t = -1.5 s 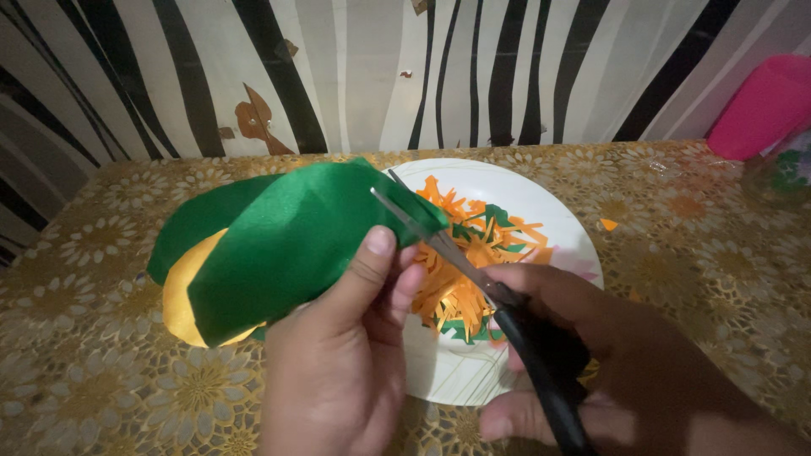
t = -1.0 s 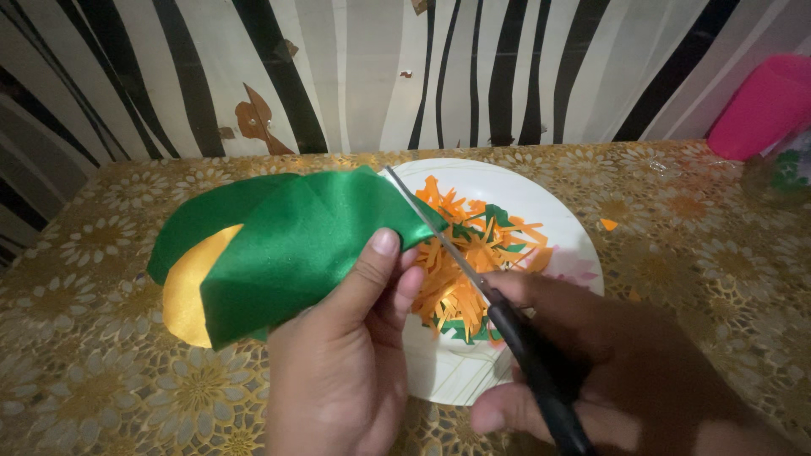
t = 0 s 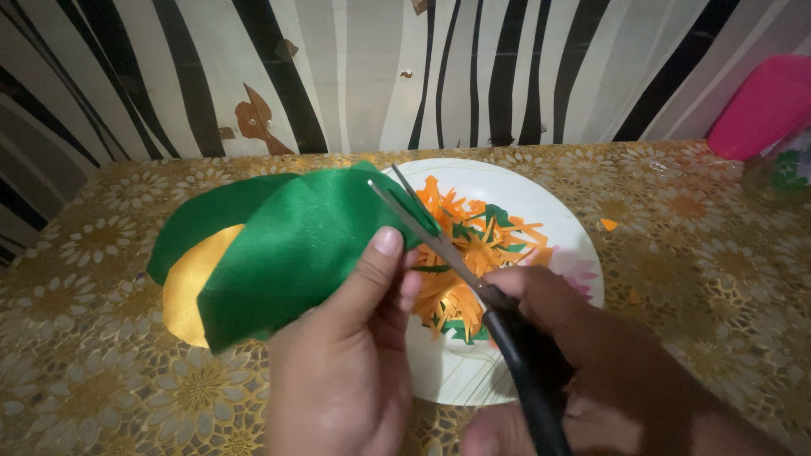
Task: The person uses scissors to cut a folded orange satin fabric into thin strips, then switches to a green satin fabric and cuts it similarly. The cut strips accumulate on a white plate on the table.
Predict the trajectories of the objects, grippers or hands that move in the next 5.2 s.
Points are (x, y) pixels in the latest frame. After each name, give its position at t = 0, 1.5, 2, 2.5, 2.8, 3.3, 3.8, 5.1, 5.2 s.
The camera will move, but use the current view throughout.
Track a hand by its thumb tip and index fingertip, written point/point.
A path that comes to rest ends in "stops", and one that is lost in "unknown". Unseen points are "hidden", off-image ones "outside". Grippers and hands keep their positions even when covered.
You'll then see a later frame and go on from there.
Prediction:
black-handled scissors: (489, 296) (478, 304) (475, 306) (479, 298) (472, 224) (490, 205) (509, 196) (473, 210) (475, 208)
folded green satin fabric: (308, 248) (313, 248) (315, 249) (321, 251) (333, 257) (330, 263) (345, 281) (323, 309) (325, 304)
left hand: (384, 241)/(363, 210) (389, 246)/(365, 212) (387, 246)/(372, 223) (396, 256)/(378, 235) (407, 257)/(386, 238) (401, 255)/(356, 216) (420, 263)/(377, 232) (397, 280)/(370, 258) (395, 282)/(371, 266)
right hand: (472, 439)/(483, 302) (469, 445)/(470, 311) (464, 428)/(467, 317) (456, 401)/(469, 315) (436, 287)/(452, 258) (443, 268)/(464, 231) (453, 270)/(480, 201) (424, 283)/(452, 215) (427, 283)/(455, 213)

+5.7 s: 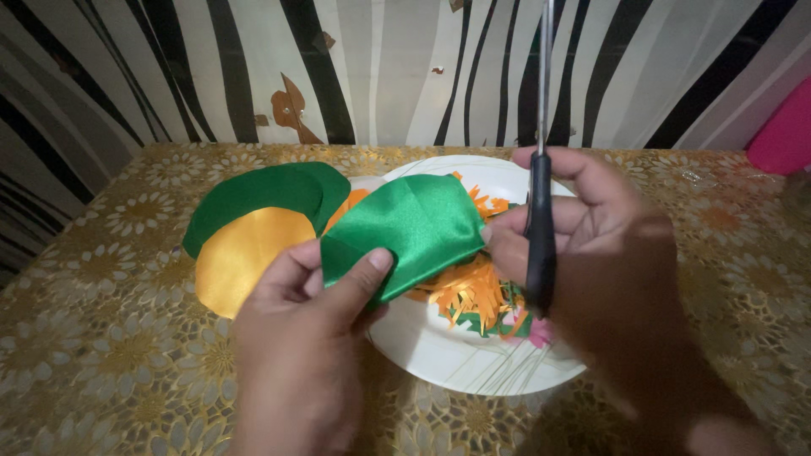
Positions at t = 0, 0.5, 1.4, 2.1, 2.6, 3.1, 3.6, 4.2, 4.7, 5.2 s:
black-handled scissors: (541, 162) (537, 166) (463, 259) (485, 267) (454, 277) (454, 285) (475, 287) (452, 284) (460, 275) (467, 270)
folded green satin fabric: (405, 234) (387, 248) (356, 228) (352, 232) (355, 236) (357, 245) (346, 233) (347, 235) (369, 243) (378, 246)
left hand: (378, 258)/(360, 241) (391, 255)/(393, 242) (372, 245)/(362, 231) (365, 246)/(353, 233) (373, 248)/(361, 235) (372, 249)/(368, 241) (363, 247)/(355, 234) (365, 242)/(359, 231) (391, 255)/(382, 224) (401, 261)/(385, 227)
right hand: (494, 235)/(520, 165) (485, 237)/(514, 162) (440, 365)/(446, 290) (450, 373)/(463, 292) (418, 367)/(453, 317) (410, 366)/(461, 350) (454, 392)/(472, 318) (424, 377)/(457, 326) (431, 369)/(452, 321) (425, 354)/(459, 312)

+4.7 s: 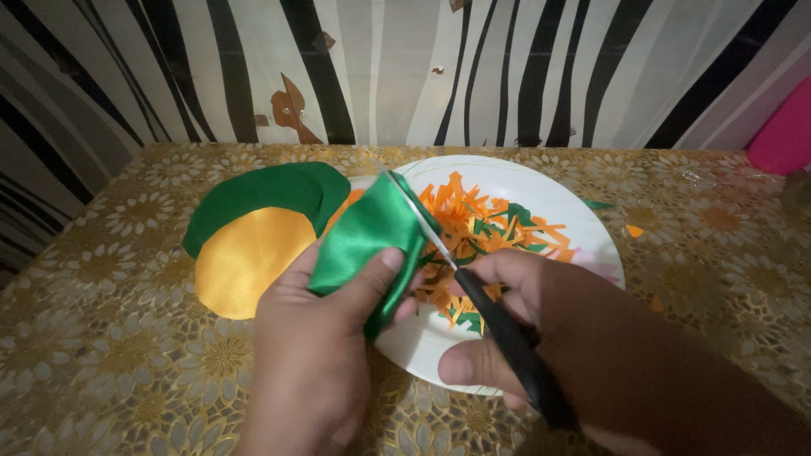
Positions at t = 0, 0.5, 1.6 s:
black-handled scissors: (463, 275) (470, 271) (453, 293)
folded green satin fabric: (371, 243) (380, 246) (342, 234)
left hand: (393, 255)/(384, 224) (403, 262)/(387, 227) (365, 243)/(352, 229)
right hand: (434, 371)/(455, 321) (427, 355)/(462, 313) (431, 401)/(433, 325)

